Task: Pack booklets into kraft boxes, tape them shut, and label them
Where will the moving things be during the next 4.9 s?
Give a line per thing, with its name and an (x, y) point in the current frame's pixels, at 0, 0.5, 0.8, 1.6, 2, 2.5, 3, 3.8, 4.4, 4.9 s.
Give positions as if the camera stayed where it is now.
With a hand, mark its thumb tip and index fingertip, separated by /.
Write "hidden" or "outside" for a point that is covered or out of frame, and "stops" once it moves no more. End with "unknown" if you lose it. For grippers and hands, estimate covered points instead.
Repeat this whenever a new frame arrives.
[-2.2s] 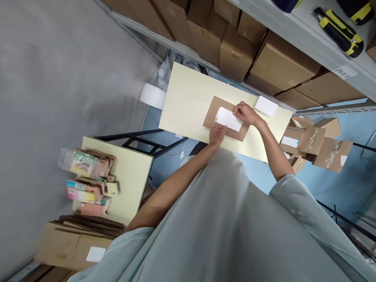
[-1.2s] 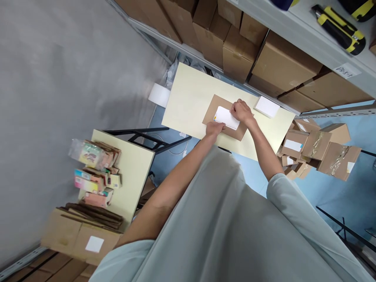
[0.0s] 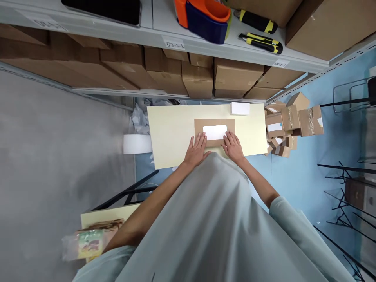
taped kraft box: (214, 132) (214, 132) (214, 132) (214, 132) (214, 132) (214, 132) (216, 132) (216, 138) (216, 137) (227, 134)
left hand: (211, 149)/(207, 135) (213, 139)/(207, 126) (213, 152)/(213, 139) (213, 147)/(209, 133) (215, 141)/(215, 129) (207, 146)/(210, 136) (203, 145)/(194, 134) (199, 140)/(195, 137) (193, 139)/(199, 140) (209, 137)/(206, 133)
right hand: (223, 144)/(223, 135) (220, 136)/(223, 125) (219, 148)/(217, 138) (223, 138)/(224, 127) (216, 134)/(215, 125) (220, 144)/(219, 134) (226, 148)/(235, 136) (232, 136)/(232, 132) (234, 133)/(231, 132) (248, 132)/(246, 131)

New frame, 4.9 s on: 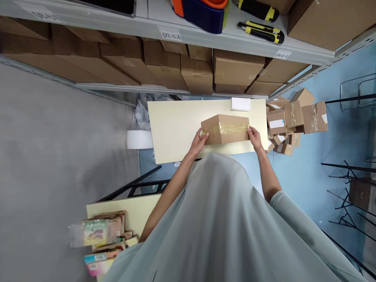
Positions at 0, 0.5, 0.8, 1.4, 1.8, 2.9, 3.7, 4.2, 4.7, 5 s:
taped kraft box: (225, 129) (219, 132) (216, 128) (217, 130) (226, 130) (214, 133) (212, 121) (211, 131) (211, 131) (212, 123)
left hand: (208, 132)/(205, 128) (196, 129)/(201, 135) (193, 130)/(196, 129) (207, 142)/(198, 129) (213, 142)/(210, 134) (195, 134)/(192, 131) (194, 130)/(194, 127) (198, 135)/(195, 130) (198, 136)/(194, 130) (195, 132)/(192, 127)
right hand: (247, 127)/(246, 126) (241, 122)/(240, 120) (239, 123)/(237, 120) (233, 132)/(233, 131) (238, 130)/(234, 130) (233, 130)/(229, 130) (236, 125)/(233, 122) (231, 133)/(229, 130) (230, 134)/(228, 130) (241, 126)/(233, 129)

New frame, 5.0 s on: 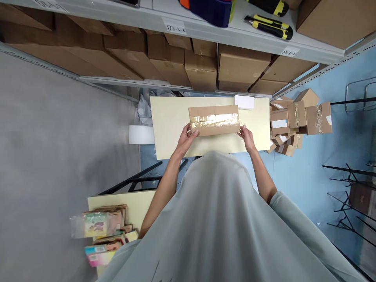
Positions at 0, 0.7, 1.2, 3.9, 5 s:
taped kraft box: (214, 121) (216, 128) (219, 132) (307, 156) hidden
left hand: (197, 130)/(194, 124) (201, 138)/(199, 129) (203, 138)/(202, 128) (289, 153)/(287, 150) (170, 271)/(179, 254)
right hand: (243, 125)/(235, 127) (236, 132)/(234, 126) (240, 145)/(239, 135) (315, 160)/(307, 158) (190, 213)/(190, 199)

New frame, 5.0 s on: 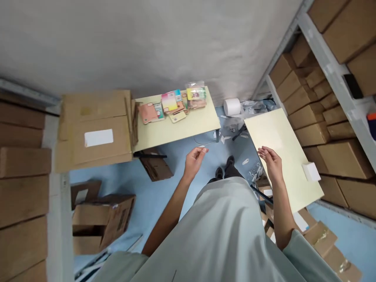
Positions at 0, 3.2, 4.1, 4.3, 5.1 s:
teal and white booklet: (158, 112) (151, 93) (263, 126) (283, 133) (303, 117)
salmon pink booklet: (147, 113) (150, 119) (167, 118) (167, 118) hidden
left hand: (206, 149)/(206, 154) (147, 121)/(148, 121) (251, 127)/(247, 129) (267, 134)/(262, 135) (291, 125)/(284, 123)
right hand: (265, 149)/(262, 148) (155, 102)/(167, 107) (263, 137)/(254, 135) (281, 143)/(272, 140) (292, 124)/(287, 129)

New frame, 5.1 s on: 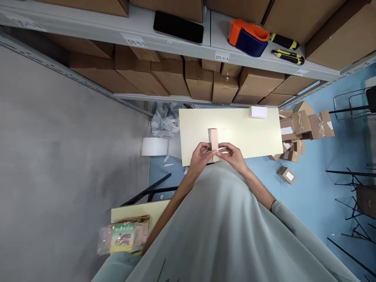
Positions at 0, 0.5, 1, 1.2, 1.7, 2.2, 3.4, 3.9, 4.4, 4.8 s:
teal and white booklet: (214, 143) (226, 135) (237, 129) (239, 128) (237, 129) (236, 136) (239, 132) (242, 138) stops
left hand: (217, 151)/(209, 149) (219, 136)/(227, 134) (235, 132)/(232, 130) (238, 132)/(234, 127) (237, 133)/(233, 130) (237, 139)/(231, 132) (244, 140)/(234, 132) (235, 140)/(227, 130) (239, 146)/(231, 138) (238, 145)/(230, 137)
right hand: (216, 153)/(217, 146) (230, 140)/(231, 137) (243, 134)/(240, 134) (245, 132)/(242, 133) (244, 133)/(240, 134) (239, 137)/(237, 130) (236, 147)/(238, 132) (248, 138)/(241, 133) (249, 139)/(242, 133) (246, 141)/(241, 132)

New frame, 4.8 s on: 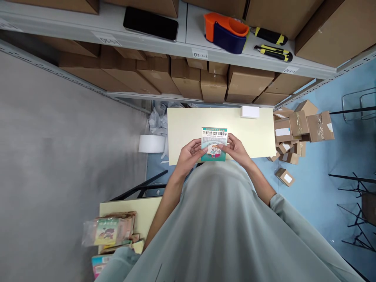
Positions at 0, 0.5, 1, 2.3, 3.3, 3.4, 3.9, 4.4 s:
teal and white booklet: (214, 144) (214, 144) (212, 142) (209, 138) (213, 141) (213, 142) (215, 137) (208, 138)
left hand: (210, 150)/(207, 141) (209, 150)/(205, 141) (206, 148)/(203, 139) (205, 143)/(200, 135) (200, 135)/(204, 130) (200, 135)/(204, 131) (213, 145)/(210, 137) (200, 143)/(208, 137)
right hand: (216, 147)/(217, 136) (220, 132)/(220, 132) (225, 126)/(224, 129) (232, 123)/(231, 122) (217, 139)/(216, 141) (217, 138)/(216, 140) (210, 140)/(221, 118) (209, 141)/(218, 119)

